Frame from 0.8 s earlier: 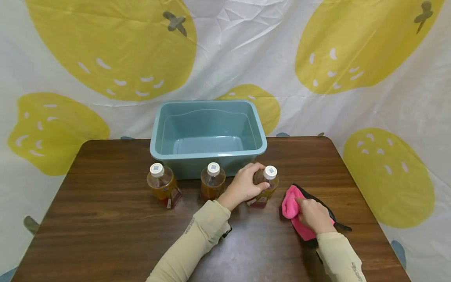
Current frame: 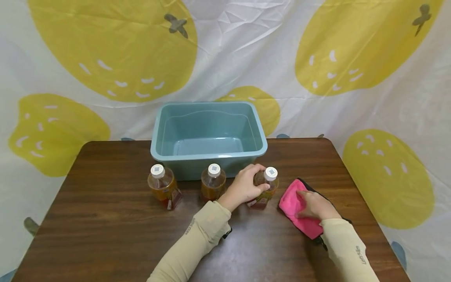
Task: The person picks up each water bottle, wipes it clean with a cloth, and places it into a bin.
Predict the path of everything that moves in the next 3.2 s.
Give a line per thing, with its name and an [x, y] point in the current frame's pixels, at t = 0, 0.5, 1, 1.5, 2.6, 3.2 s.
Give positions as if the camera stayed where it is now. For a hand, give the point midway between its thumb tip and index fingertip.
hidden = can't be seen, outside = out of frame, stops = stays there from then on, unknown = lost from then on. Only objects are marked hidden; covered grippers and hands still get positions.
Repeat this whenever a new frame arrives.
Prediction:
white-capped tea bottle: [264, 189] [264, 189] [264, 189] [264, 189] [250, 179] [239, 123]
left hand: [268, 176] [268, 176] [268, 176] [268, 176] [257, 162] [240, 106]
right hand: [295, 200] [284, 163] [262, 152] stops

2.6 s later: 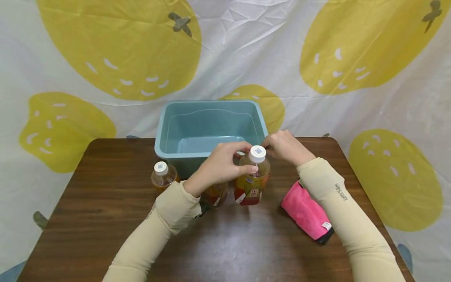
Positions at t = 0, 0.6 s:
white-capped tea bottle: [252, 178] [241, 121]
left hand: [259, 160] [242, 104]

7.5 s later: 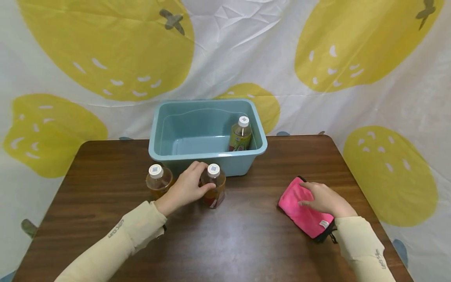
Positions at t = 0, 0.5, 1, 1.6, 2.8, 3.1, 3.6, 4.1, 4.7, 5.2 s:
pink cloth: [306, 208] [306, 207] [305, 207] [304, 205] [290, 195] [275, 193] [242, 192] [229, 191] [219, 193] [215, 191]
right hand: [297, 191] [296, 204] [296, 204] [297, 203] [292, 193] [280, 191] [247, 190] [231, 182] [231, 178] [224, 177]

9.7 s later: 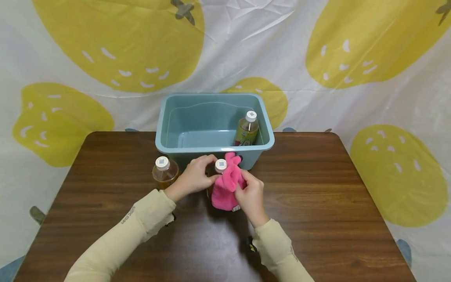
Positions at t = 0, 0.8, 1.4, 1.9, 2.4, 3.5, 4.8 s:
pink cloth: [228, 185] [227, 202] [234, 198] [237, 185] [233, 184] [231, 204] [232, 192]
right hand: [235, 173] [235, 191] [244, 190] [245, 175] [240, 172] [239, 192] [239, 181]

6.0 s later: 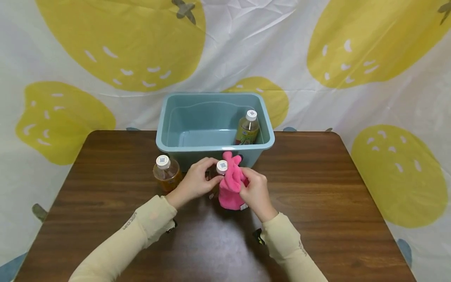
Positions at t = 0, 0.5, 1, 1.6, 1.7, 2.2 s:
pink cloth: [233, 183] [232, 203] [232, 206] [238, 184] [237, 184] [234, 182]
right hand: [237, 173] [237, 189] [238, 192] [245, 173] [243, 172] [238, 171]

